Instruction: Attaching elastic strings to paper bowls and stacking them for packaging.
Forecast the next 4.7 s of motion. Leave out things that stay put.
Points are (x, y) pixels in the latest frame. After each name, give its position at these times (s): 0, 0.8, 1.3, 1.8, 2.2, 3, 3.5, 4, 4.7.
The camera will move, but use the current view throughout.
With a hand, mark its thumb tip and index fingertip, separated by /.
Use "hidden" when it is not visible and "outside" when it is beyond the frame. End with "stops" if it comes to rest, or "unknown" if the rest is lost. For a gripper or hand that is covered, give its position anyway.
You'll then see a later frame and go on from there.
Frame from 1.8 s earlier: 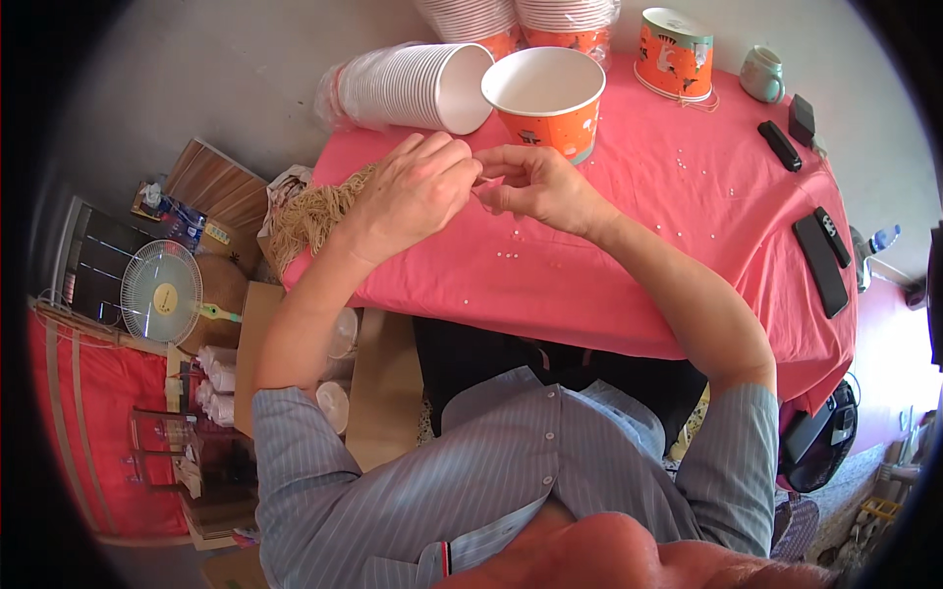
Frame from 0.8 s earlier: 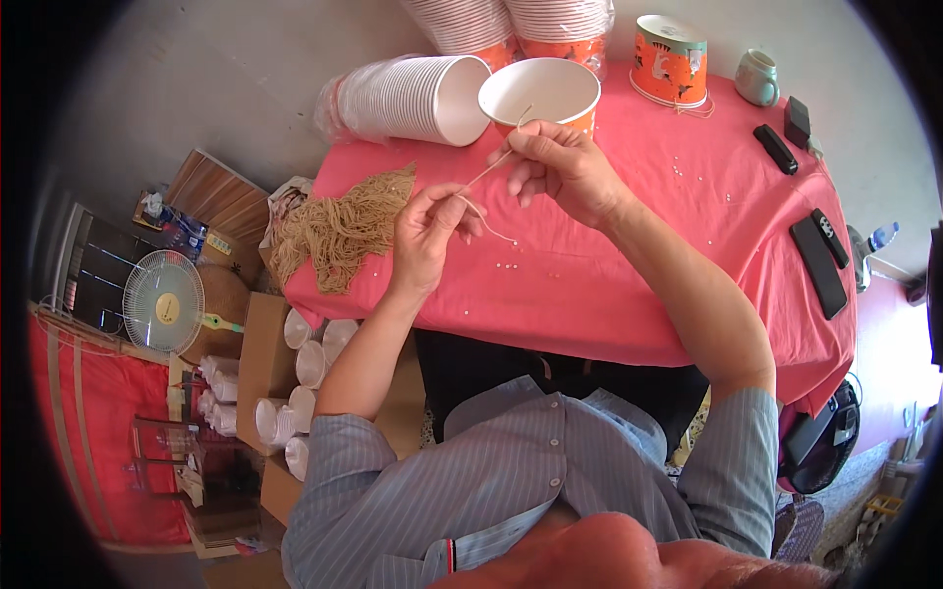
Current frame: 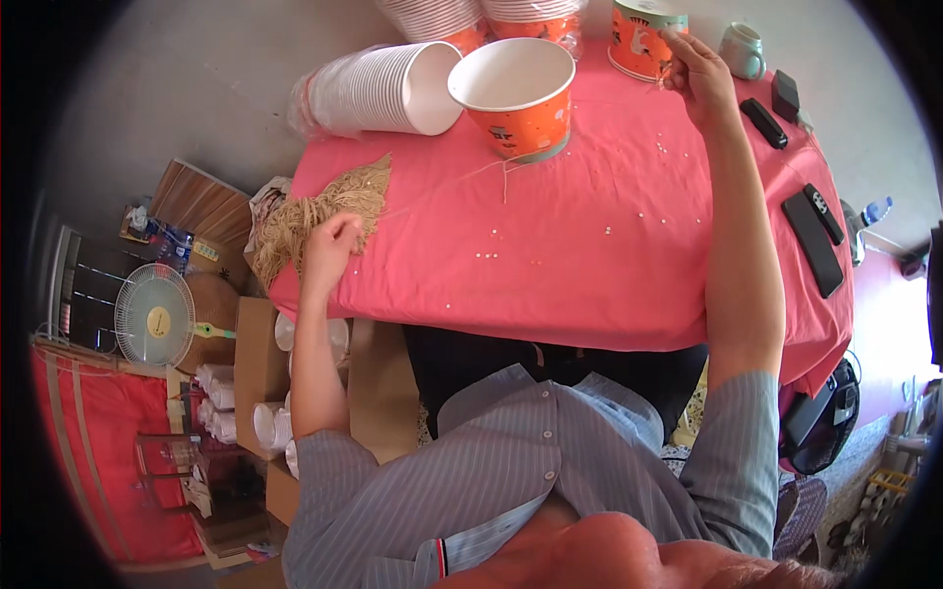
orange paper bowl: (514, 97) (517, 80) (493, 78) (491, 85) (492, 87) (499, 106) (504, 112) (502, 114) (487, 75)
tan elastic string: (589, 130) (614, 127) (583, 122) (567, 146) (569, 148) (567, 150) (564, 151) (556, 136) (533, 81)
tan elastic string: (430, 191) (406, 207) stops
left hand: (350, 218)/(357, 216) (498, 97)/(482, 90) (505, 101)/(495, 94) (511, 117)/(502, 105) (517, 120)/(509, 107) (520, 91)/(526, 78) (534, 94)/(533, 94) (527, 96)/(541, 83) (508, 74)/(507, 75)
right hand: (668, 33)/(657, 34) (654, 38)/(649, 39) (574, 74)/(575, 68) (557, 93)/(564, 94) (557, 94)/(565, 95) (552, 96)/(557, 95) (553, 97)/(559, 99) (559, 99)/(561, 98) (555, 110)/(555, 121)

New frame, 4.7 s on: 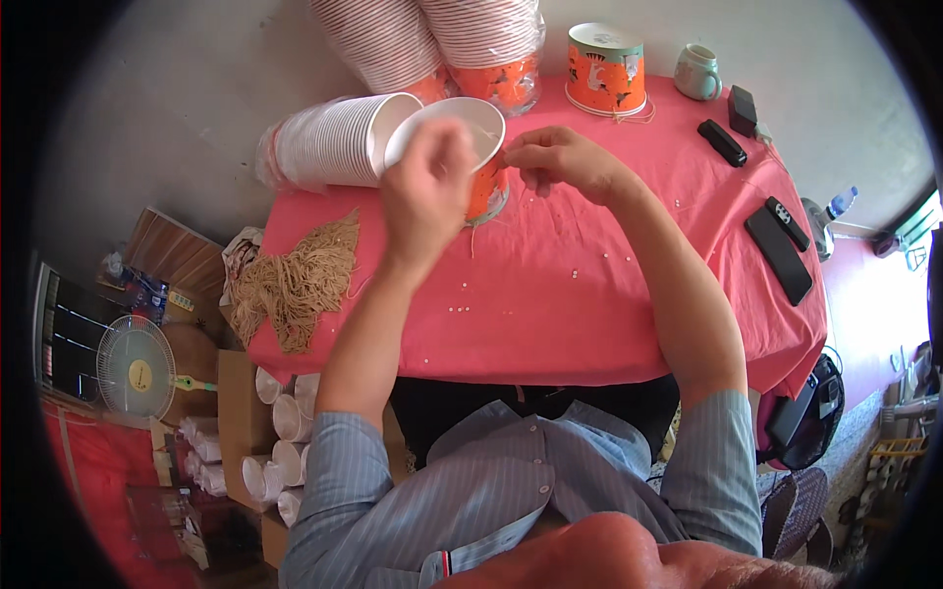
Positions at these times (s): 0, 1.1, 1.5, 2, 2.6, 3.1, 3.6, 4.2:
tan elastic string: (486, 135) (485, 175) (473, 179) (470, 176) (475, 187) (476, 189) (482, 195) (487, 187)
left hand: (461, 134)/(460, 134) (487, 144)/(493, 151) (452, 142)/(466, 141) (463, 142)/(475, 141) (464, 158)/(461, 154) (457, 157)/(455, 149) (467, 155)/(471, 158) (474, 157)/(487, 161)
right hand: (510, 161)/(510, 171) (499, 175)/(501, 167) (481, 173)/(480, 188) (479, 125)/(472, 128) (468, 145)/(465, 137) (470, 143)/(466, 140) (478, 143)/(474, 144) (488, 148)/(482, 149)

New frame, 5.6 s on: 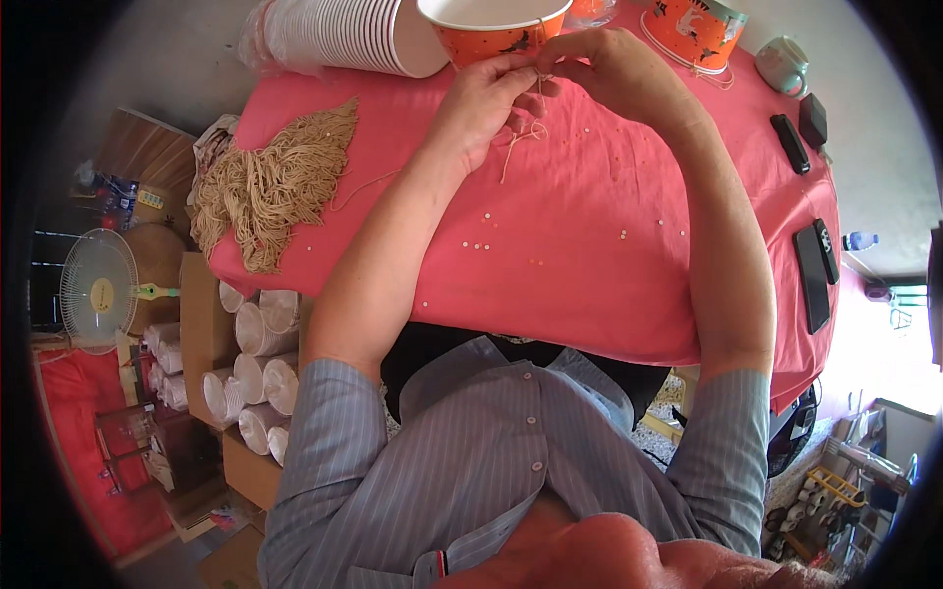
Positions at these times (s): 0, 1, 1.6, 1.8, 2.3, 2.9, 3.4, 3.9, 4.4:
orange paper bowl: (494, 24) (494, 24) (494, 24) (527, 31) (530, 21) (509, 24) (502, 29) (497, 33) (512, 41)
tan elastic string: (539, 94) (540, 99) (540, 96) (542, 96) (540, 92) (535, 86) (538, 79) (537, 84) (510, 17)
tan elastic string: (371, 181) (371, 181) (371, 181) (371, 181) (371, 181) (371, 181) (371, 181) (371, 181) (351, 191)
left hand: (538, 69)/(550, 71) (546, 74)/(548, 80) (540, 71)/(545, 81) (541, 76)/(545, 86) (540, 65)/(546, 77) (535, 49)/(551, 59) (537, 46)/(555, 54) (549, 63)/(556, 72) (485, 8)/(495, 4)
right hand: (561, 66)/(550, 65) (556, 63)/(547, 59) (579, 77)/(558, 76) (570, 90)/(553, 87) (561, 60)/(553, 55) (557, 52)/(552, 42) (574, 46)/(563, 51) (565, 17)/(561, 25) (565, 3)/outside

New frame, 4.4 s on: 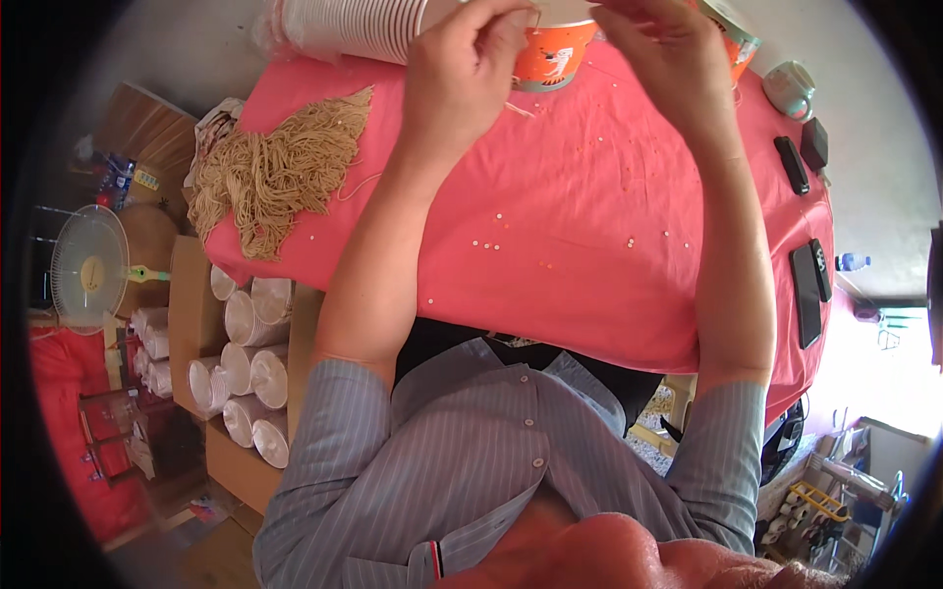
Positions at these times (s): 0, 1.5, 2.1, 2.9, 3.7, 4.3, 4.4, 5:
orange paper bowl: (545, 44) (545, 44) (558, 48) (559, 55) (562, 56) (627, 68) stops
tan elastic string: (545, 21) (577, 37) (560, 8) outside outside (520, 78) (534, 44) (723, 81)
tan elastic string: (365, 180) hidden (404, 168) (414, 178) (410, 190) (454, 177) (484, 172) (471, 185)
left hand: (524, 10)/(532, 7) (537, 26)/(535, 12) outside outside unknown
right hand: (600, 14)/outside outside (575, 39)/(573, 28) (548, 34)/(543, 20) (554, 53)/(552, 47) (568, 24)/(550, 12) (606, 14)/(591, 24) (724, 7)/(715, 16)

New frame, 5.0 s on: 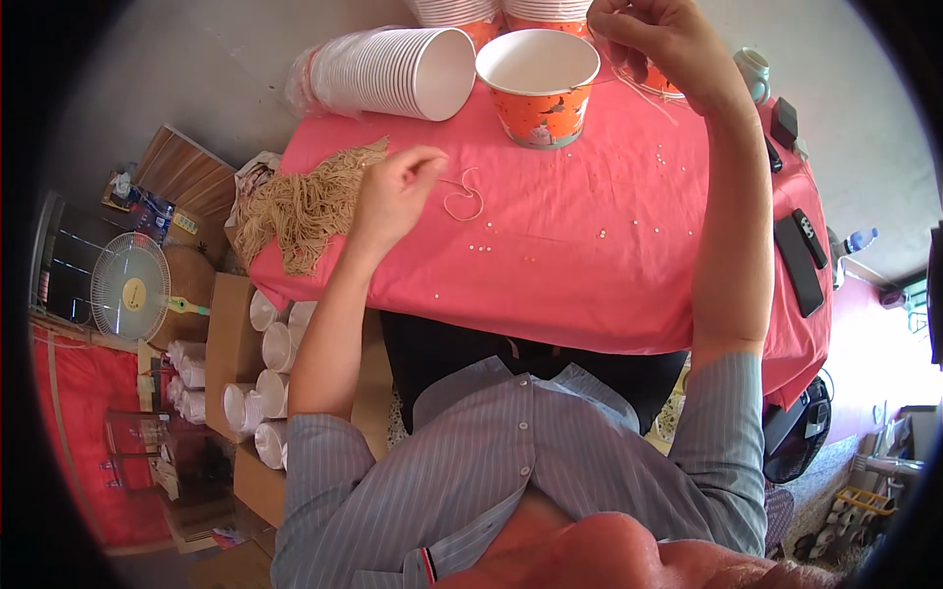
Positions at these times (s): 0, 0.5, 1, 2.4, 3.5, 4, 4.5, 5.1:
orange paper bowl: (539, 87) (538, 85) (536, 128) (551, 144) (520, 140) (538, 140) (556, 195) (556, 195)
tan elastic string: (619, 74) (639, 59) (662, 69) hidden (556, 157) (550, 169) (573, 196) (578, 201)
left hand: (441, 165)/(443, 160) (520, 111)/(519, 94) (563, 130)/(557, 112) (545, 92)/(567, 72) (483, 82)/(484, 78) (476, 91)/(479, 78) (460, 88)/(481, 81) (483, 123)/(484, 114)
right hand: (600, 17)/(599, 27) outside outside (543, 88)/(542, 90) (540, 92)/(530, 94) (542, 112)/(543, 112) (529, 104)/(511, 105) (533, 111)/(516, 106)

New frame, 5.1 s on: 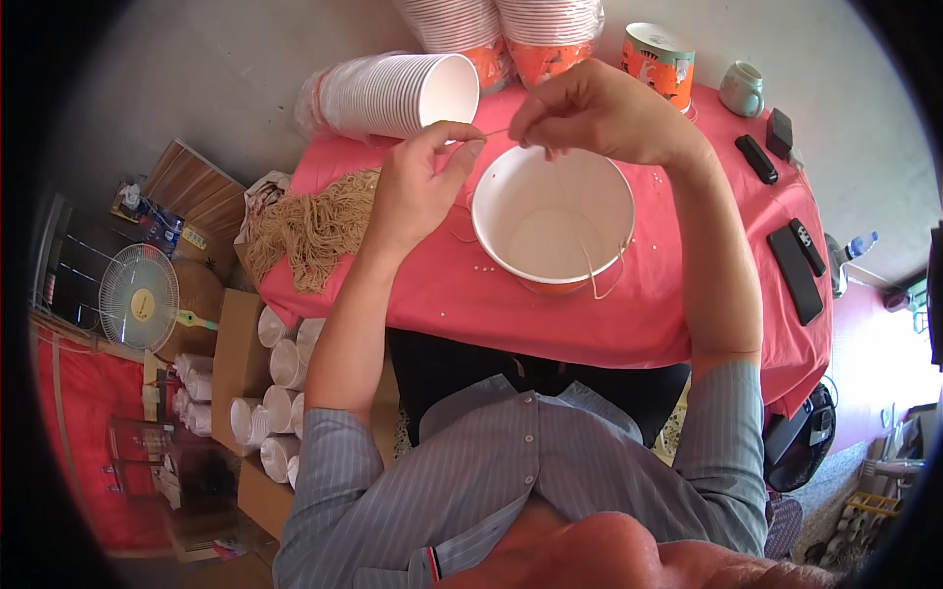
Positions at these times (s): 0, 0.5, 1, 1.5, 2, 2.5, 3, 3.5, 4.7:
orange paper bowl: (553, 215) (553, 215) (548, 178) (538, 170) (539, 170) (541, 166) (554, 166) (556, 160) (548, 187)
tan elastic string: (575, 221) (580, 221) (568, 205) (552, 219) (551, 218) (555, 215) (557, 218) (562, 216) (555, 210)
left hand: (484, 149)/(485, 140) (477, 155)/(474, 141) (502, 206)/(502, 183) (486, 202)/(488, 200) (484, 198)/(486, 207) (487, 198)/(489, 206) (494, 189)/(497, 198) (495, 185)/(490, 187) (456, 159)/(467, 144)
right hand: (530, 137)/(514, 132) (498, 156)/(506, 159) (520, 160)/(523, 156) (505, 164)/(495, 155) (503, 165)/(494, 161) (500, 172)/(494, 168) (509, 167)/(501, 162) (513, 166)/(503, 163) (507, 156)/(510, 167)

